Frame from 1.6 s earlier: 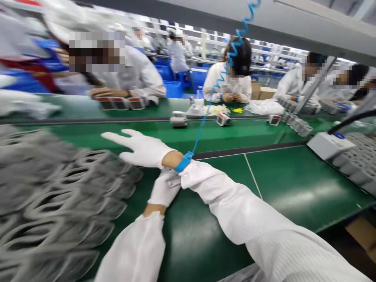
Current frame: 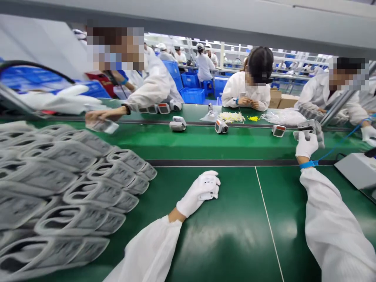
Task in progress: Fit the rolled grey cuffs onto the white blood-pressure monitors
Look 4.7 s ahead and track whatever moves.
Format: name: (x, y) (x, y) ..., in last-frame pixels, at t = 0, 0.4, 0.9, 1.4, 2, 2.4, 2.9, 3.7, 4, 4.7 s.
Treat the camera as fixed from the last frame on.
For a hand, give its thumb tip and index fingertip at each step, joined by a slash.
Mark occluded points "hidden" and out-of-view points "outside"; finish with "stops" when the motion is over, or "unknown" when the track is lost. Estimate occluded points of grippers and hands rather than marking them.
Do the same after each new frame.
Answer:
rolled grey cuff: (304, 135) (227, 166) (228, 176) (240, 175) (236, 190) (236, 186) (235, 186) (231, 193) (231, 197) (228, 204)
rolled grey cuff: hidden (224, 155) (219, 173) (211, 168) stops
rolled grey cuff: hidden (220, 143) (205, 174) (198, 168) stops
rolled grey cuff: hidden (221, 131) (191, 177) (185, 168) stops
rolled grey cuff: hidden (226, 121) (176, 182) (173, 167) stops
white blood-pressure monitor: (207, 189) hidden hidden hidden (215, 204) (218, 198) (218, 198) (216, 197) (219, 200) (220, 199)
left hand: (216, 185)/(219, 174) (230, 210)/(237, 204) (214, 194)/(221, 185) (217, 190)/(216, 177) (220, 192)/(226, 184) (220, 195)/(218, 176) (211, 181)/(227, 191) (209, 184)/(226, 188) (212, 190)/(227, 191) (226, 201)/(225, 187)
right hand: (300, 128)/(302, 131) (233, 169)/(238, 173) (230, 179)/(237, 179) (245, 167)/(244, 164) (232, 203)/(235, 177) (244, 183)/(238, 177) (250, 178)/(238, 169) (230, 210)/(231, 176) (229, 211)/(229, 179) (228, 210)/(226, 187)

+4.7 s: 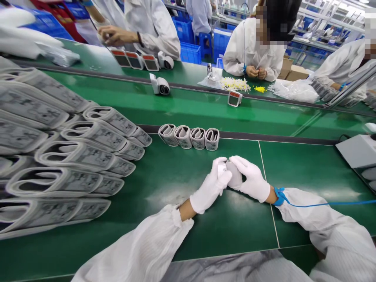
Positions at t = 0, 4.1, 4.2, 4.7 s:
rolled grey cuff: (233, 175) (247, 96) (250, 94) (241, 95)
white blood-pressure monitor: (222, 170) (240, 92) (244, 89) (236, 88)
left hand: (230, 172)/(227, 159) (198, 151)/(201, 134) (198, 150)/(201, 135) (199, 151)/(205, 142)
right hand: (230, 181)/(230, 159) (244, 99)/(253, 95) (245, 99)/(257, 95) (242, 97)/(250, 86)

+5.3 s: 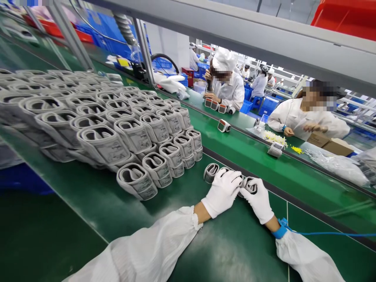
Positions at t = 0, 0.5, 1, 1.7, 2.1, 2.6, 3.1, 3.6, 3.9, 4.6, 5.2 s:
rolled grey cuff: (250, 186) (251, 183) (255, 182) (248, 210) stops
rolled grey cuff: (240, 183) (242, 180) (234, 176) (238, 176) (244, 176) (245, 175) (244, 176) (245, 175) (247, 175) (231, 177) (245, 177)
rolled grey cuff: (225, 172) (226, 173) hidden hidden hidden (235, 172) (226, 166) (229, 175) (226, 179) (222, 165) (222, 165)
rolled grey cuff: (211, 173) (211, 173) (211, 173) (212, 171) (222, 167) (225, 168) (217, 170) (219, 173) (216, 173) (227, 186) (238, 200)
left hand: (238, 186)/(242, 181) (239, 185)/(243, 179) (227, 180)/(238, 172) (232, 176)/(235, 172) (234, 179)/(244, 172) (228, 172)/(225, 170) (219, 171)/(214, 174) (221, 177)/(222, 176) (218, 174)/(220, 170) (211, 159)/(213, 156) (238, 205)/(235, 185)
right hand: (241, 189)/(250, 186) (249, 180)/(254, 181) (264, 177)/(259, 177) (257, 180)/(255, 190) (243, 178)/(242, 170) (251, 173)/(246, 167) (253, 182)/(250, 183) (239, 180)/(235, 178) (223, 186)/(228, 189) (234, 185)/(235, 187) (302, 169)/(308, 161)

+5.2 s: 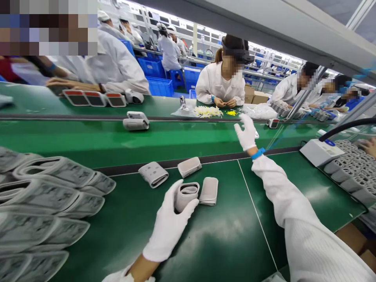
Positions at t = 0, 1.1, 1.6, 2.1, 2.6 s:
rolled grey cuff: (187, 197) (179, 186) (174, 188) (198, 168) (200, 162)
left hand: (193, 198)/(182, 182) (174, 181)/(186, 174) (164, 184)/(177, 171) (159, 179)/(175, 170) (166, 181)/(175, 170)

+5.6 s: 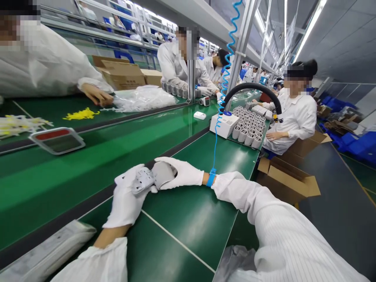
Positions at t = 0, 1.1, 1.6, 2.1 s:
rolled grey cuff: (163, 173) (163, 175) (164, 176) (162, 181)
white blood-pressure monitor: (141, 180) (146, 183) (145, 182) (146, 186)
left hand: (135, 168)/(145, 168) (125, 174)/(157, 173) (128, 174)/(158, 172) (139, 179)/(152, 174)
right hand: (157, 190)/(153, 160) (158, 193)/(158, 162) (158, 193)/(156, 164) (156, 196)/(151, 169)

